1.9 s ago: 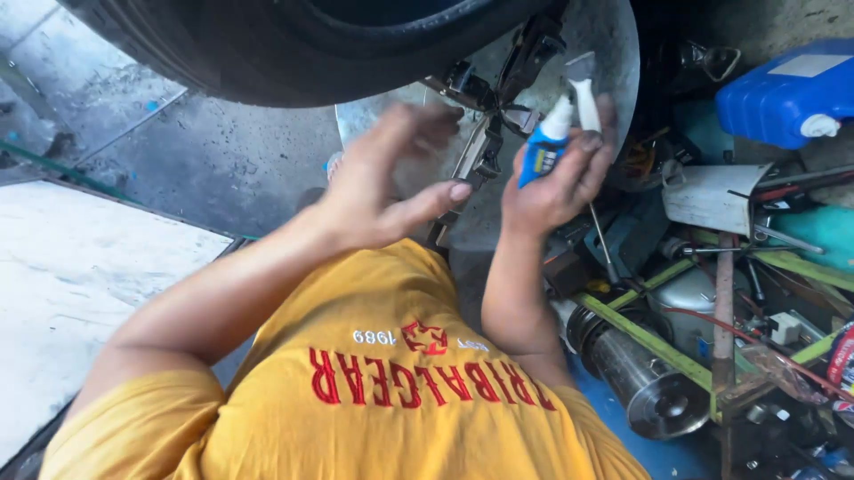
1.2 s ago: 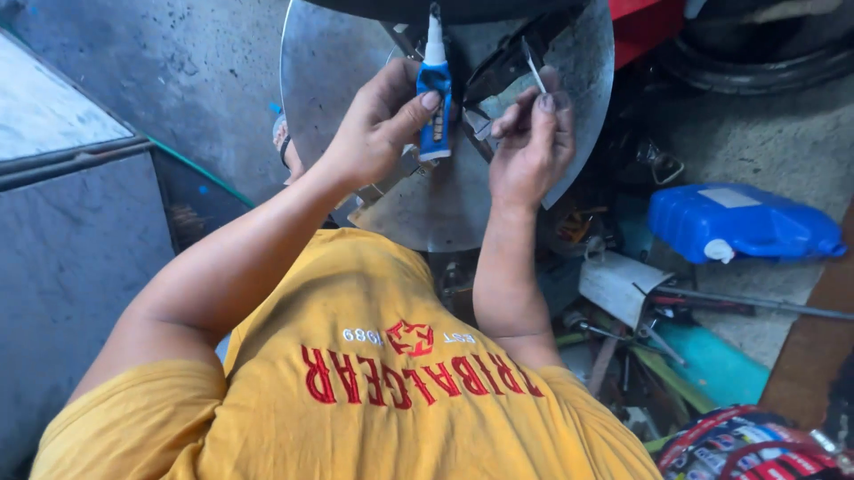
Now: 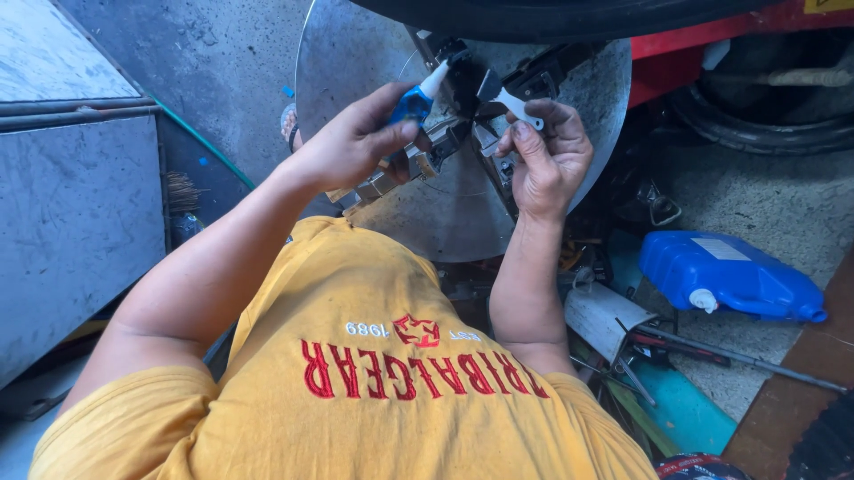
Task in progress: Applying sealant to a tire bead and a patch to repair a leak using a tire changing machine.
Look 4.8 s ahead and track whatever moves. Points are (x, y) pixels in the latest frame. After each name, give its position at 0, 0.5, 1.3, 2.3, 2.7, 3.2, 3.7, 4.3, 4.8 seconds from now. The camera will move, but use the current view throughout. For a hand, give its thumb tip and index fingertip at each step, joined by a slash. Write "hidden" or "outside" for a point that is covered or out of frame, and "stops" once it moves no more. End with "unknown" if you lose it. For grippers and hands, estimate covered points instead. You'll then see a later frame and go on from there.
small white plastic spatula: (508, 101) (520, 109) (517, 103) (508, 95) (506, 100) (502, 105) (497, 104) (490, 105) (489, 105)
left hand: (412, 123)/(429, 105) (417, 151)/(433, 131) (418, 122)/(418, 131) (418, 124)/(422, 124) (414, 124)/(408, 132) (413, 125)/(411, 126) (411, 122)/(420, 90) (406, 114)/(412, 92) (406, 114)/(410, 96)
right hand: (517, 122)/(524, 109) (531, 131)/(542, 120) (530, 125)/(541, 104) (521, 115)/(530, 94) (521, 121)/(529, 105) (516, 125)/(524, 108) (513, 123)/(519, 106) stops

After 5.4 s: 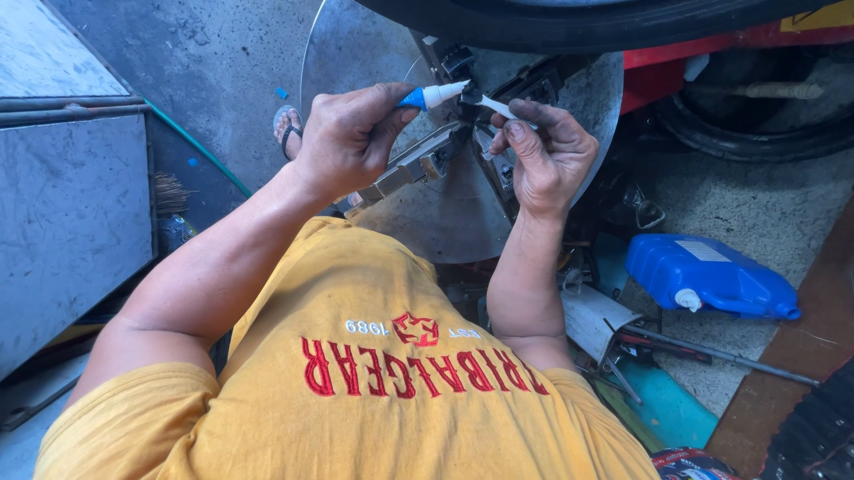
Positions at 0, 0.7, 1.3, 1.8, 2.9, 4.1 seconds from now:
blue glue tube with white nozzle: (416, 99) (410, 99) (359, 60) (320, 65) (292, 65) (306, 74)
small white plastic spatula: (494, 105) (493, 103) (511, 37) outside outside outside
left hand: (416, 113)/(418, 95) (402, 112)/(408, 92) (351, 75)/(364, 45) (328, 85)/(329, 58) (303, 76)/(302, 50) (318, 85)/(314, 62)
right hand: (511, 124)/(515, 107) (506, 123)/(511, 103) (520, 72)/(541, 42) outside outside outside

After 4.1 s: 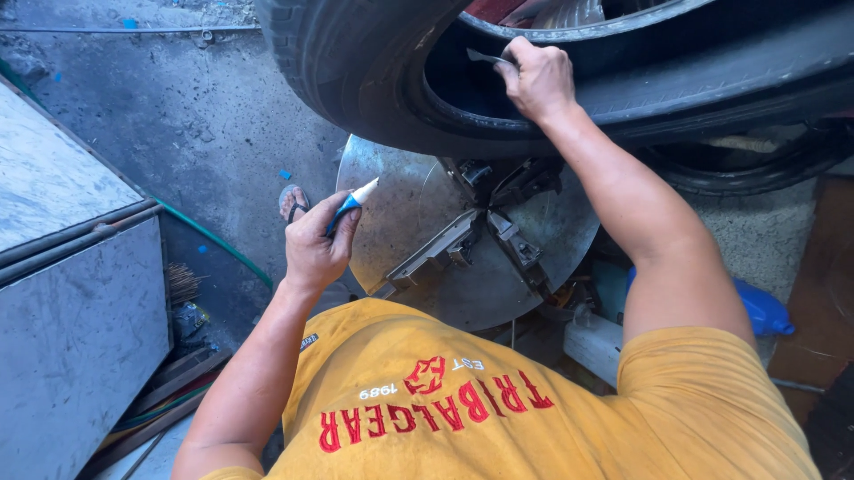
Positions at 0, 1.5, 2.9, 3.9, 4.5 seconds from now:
blue glue tube with white nozzle: (347, 205) (360, 212) (359, 209) (459, 209) (462, 215)
small white plastic spatula: (490, 59) (455, 41) (459, 43) (517, 188) (519, 203)
left hand: (358, 213)/(352, 193) (370, 219)/(365, 200) (368, 217)/(361, 197) (458, 222)/(458, 221) (458, 225)/(463, 220)
right hand: (493, 60)/(507, 62) (479, 70)/(486, 69) (466, 73)/(478, 65) (530, 181)/(532, 174) (531, 200)/(526, 194)

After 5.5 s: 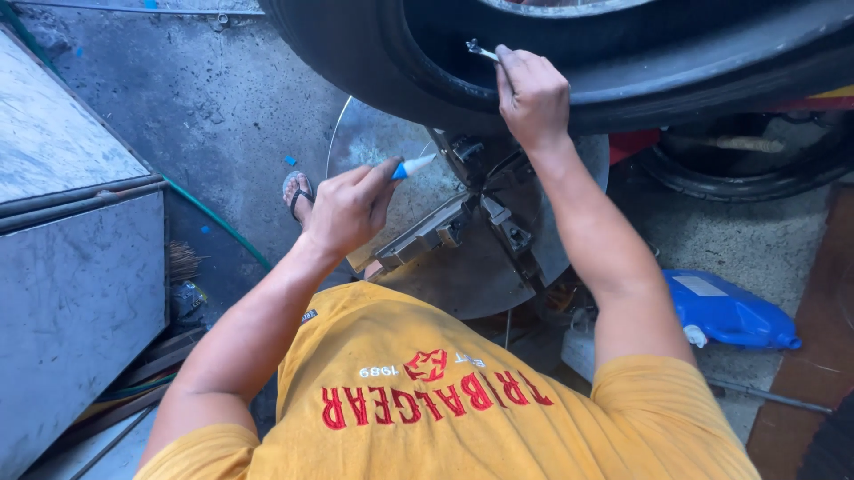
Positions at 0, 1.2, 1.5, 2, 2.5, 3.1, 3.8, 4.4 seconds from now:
blue glue tube with white nozzle: (399, 171) (365, 179) (363, 183) (357, 185) stops
small white plastic spatula: (484, 52) (449, 18) (457, 27) (442, 12) (457, 22) (450, 25) (472, 32) (459, 27)
left hand: (396, 181)/(398, 159) (368, 188)/(366, 167) (368, 192)/(365, 171) (361, 195)/(358, 176) stops
right hand: (502, 58)/(502, 44) (468, 44)/(478, 50) (479, 53)/(486, 54) (462, 38)/(468, 45) (464, 55)/(475, 48) (468, 46)/(476, 51) (490, 58)/(490, 65) (473, 56)/(478, 68)

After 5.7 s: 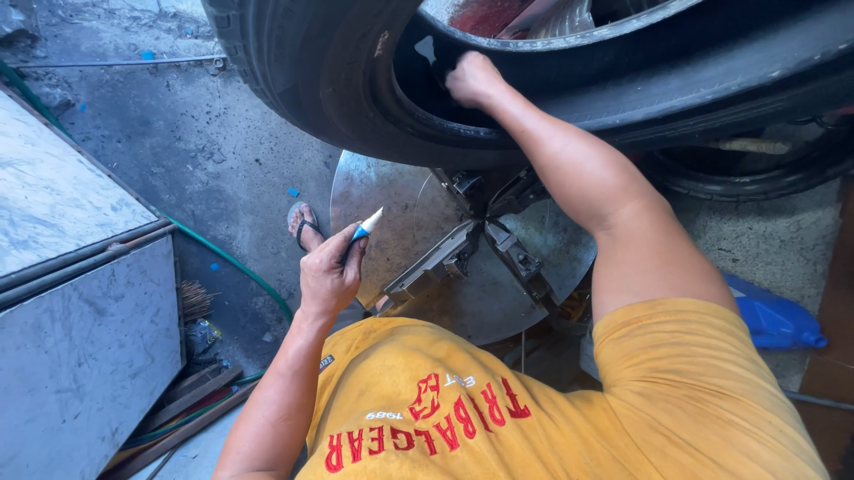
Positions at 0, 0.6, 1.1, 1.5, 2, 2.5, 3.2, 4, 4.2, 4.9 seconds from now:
small white plastic spatula: (428, 53) (428, 54) (471, 81) (447, 79) (457, 72) (445, 66) (438, 67) (452, 86) (438, 67) (438, 82)
right hand: (459, 80)/(461, 93) (443, 72)/(449, 87) (475, 88)/(473, 92) (475, 89)/(466, 106) (472, 80)/(470, 102) (451, 75)/(453, 96) (461, 79)/(453, 91) (459, 91)/(463, 109) (446, 83)/(448, 99) (464, 86)/(451, 105)

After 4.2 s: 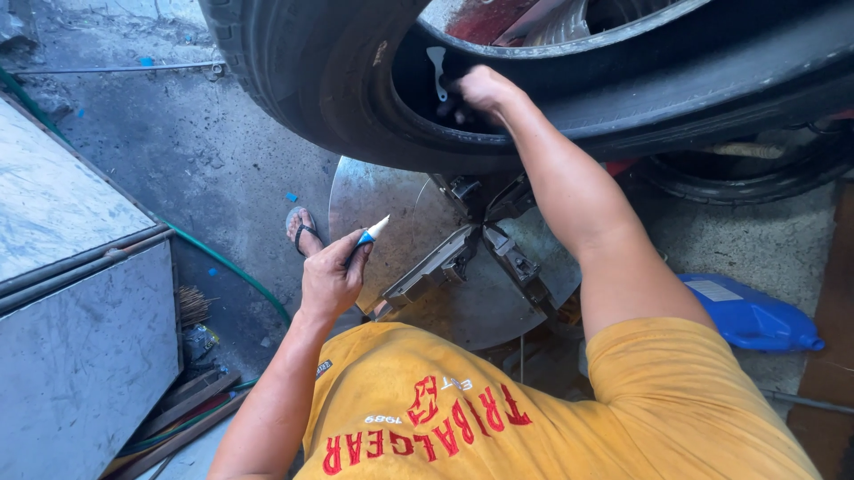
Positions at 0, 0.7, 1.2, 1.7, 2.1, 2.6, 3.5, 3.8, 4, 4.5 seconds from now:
blue glue tube with white nozzle: (364, 240) (363, 239) (365, 239) (392, 224) (446, 211) (468, 225) (440, 210) (447, 213) (445, 218) (446, 210)
small white plastic spatula: (438, 71) (438, 85) (436, 85) (554, 102) (527, 202) (528, 216) (528, 208) (526, 208) (523, 209) (520, 204)
left hand: (366, 248)/(366, 233) (367, 247)/(365, 232) (367, 249)/(366, 232) (400, 230)/(400, 215) (454, 219)/(455, 209) (470, 233)/(470, 226) (438, 239)/(454, 191) (448, 233)/(458, 200) (448, 231)/(458, 213) (446, 222)/(456, 200)
right hand: (445, 86)/(447, 102) (463, 89)/(450, 108) (458, 87)/(449, 107) (551, 124)/(546, 122) (542, 204)/(541, 194) (546, 214)/(543, 206) (545, 210)/(541, 205) (540, 211)/(537, 203) stops

